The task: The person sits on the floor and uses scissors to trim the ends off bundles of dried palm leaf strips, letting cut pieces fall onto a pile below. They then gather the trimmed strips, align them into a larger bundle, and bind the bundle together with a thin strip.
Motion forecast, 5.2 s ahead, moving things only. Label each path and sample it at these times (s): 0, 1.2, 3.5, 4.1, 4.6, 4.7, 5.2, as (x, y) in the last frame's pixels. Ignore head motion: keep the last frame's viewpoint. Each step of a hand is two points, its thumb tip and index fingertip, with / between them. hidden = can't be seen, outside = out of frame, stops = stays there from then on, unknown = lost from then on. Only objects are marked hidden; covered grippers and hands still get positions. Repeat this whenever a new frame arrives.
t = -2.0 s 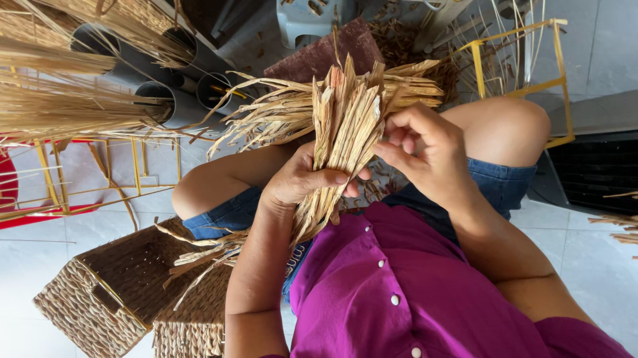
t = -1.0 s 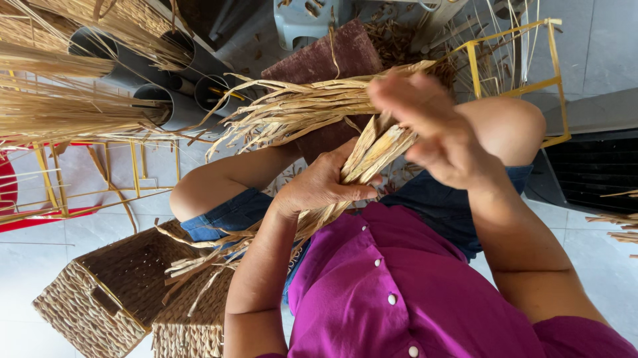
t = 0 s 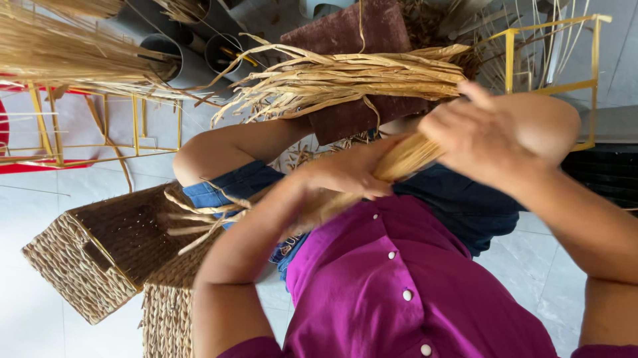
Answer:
bundle of dried palm leaf strips: (364, 181) (359, 79) hidden hidden hidden hidden hidden
left hand: (381, 189)/(402, 142) (367, 79)/(381, 49) (358, 78)/(354, 45) (360, 79)/(357, 50) (361, 83)/(360, 59) stops
right hand: (439, 137)/(436, 127) (420, 108)/(420, 46) unknown

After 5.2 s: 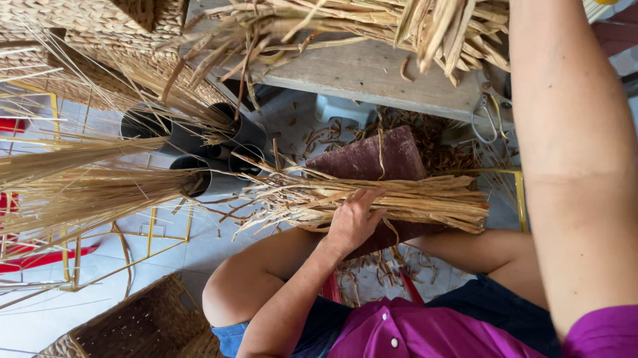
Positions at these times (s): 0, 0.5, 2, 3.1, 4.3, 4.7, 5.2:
bundle of dried palm leaf strips: (439, 25) (461, 56) (361, 345) outside (376, 289) (401, 290) (432, 302)
single dried palm leaf strip: hidden hidden hidden hidden (564, 293) outside hidden
left hand: (383, 211)/(382, 189) (372, 185)/(369, 160) (366, 295)/(351, 256) outside (386, 287)/(388, 271) (400, 293)/(406, 273) (429, 312)/(431, 293)
right hand: (417, 10)/(420, 8) outside (549, 340)/(522, 265) (479, 274)/(493, 248) outside outside (535, 268)/(528, 242)

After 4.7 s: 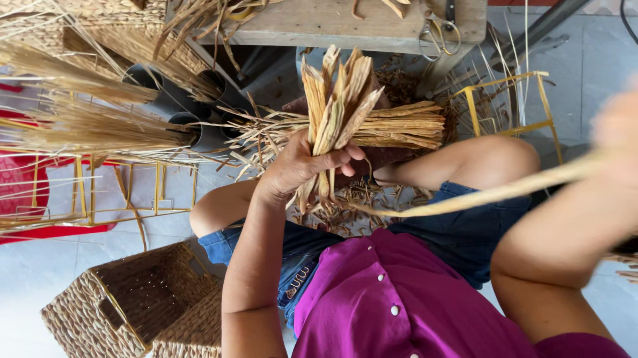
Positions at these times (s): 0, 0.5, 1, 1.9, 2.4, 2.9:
bundle of dried palm leaf strips: (329, 129) (361, 147) (367, 158) (351, 182) (360, 99) (353, 123)
left hand: (345, 158)/(352, 148) (374, 178)/(378, 167) (383, 187)/(381, 167) (384, 168)/(390, 144) (291, 129)/(293, 104) (299, 149)/(290, 103)
right hand: (605, 67)/(591, 72) (425, 85)/(417, 66) (426, 114)/(378, 74) (384, 152)/(339, 116) (459, 95)/(474, 76) (415, 137)/(415, 103)

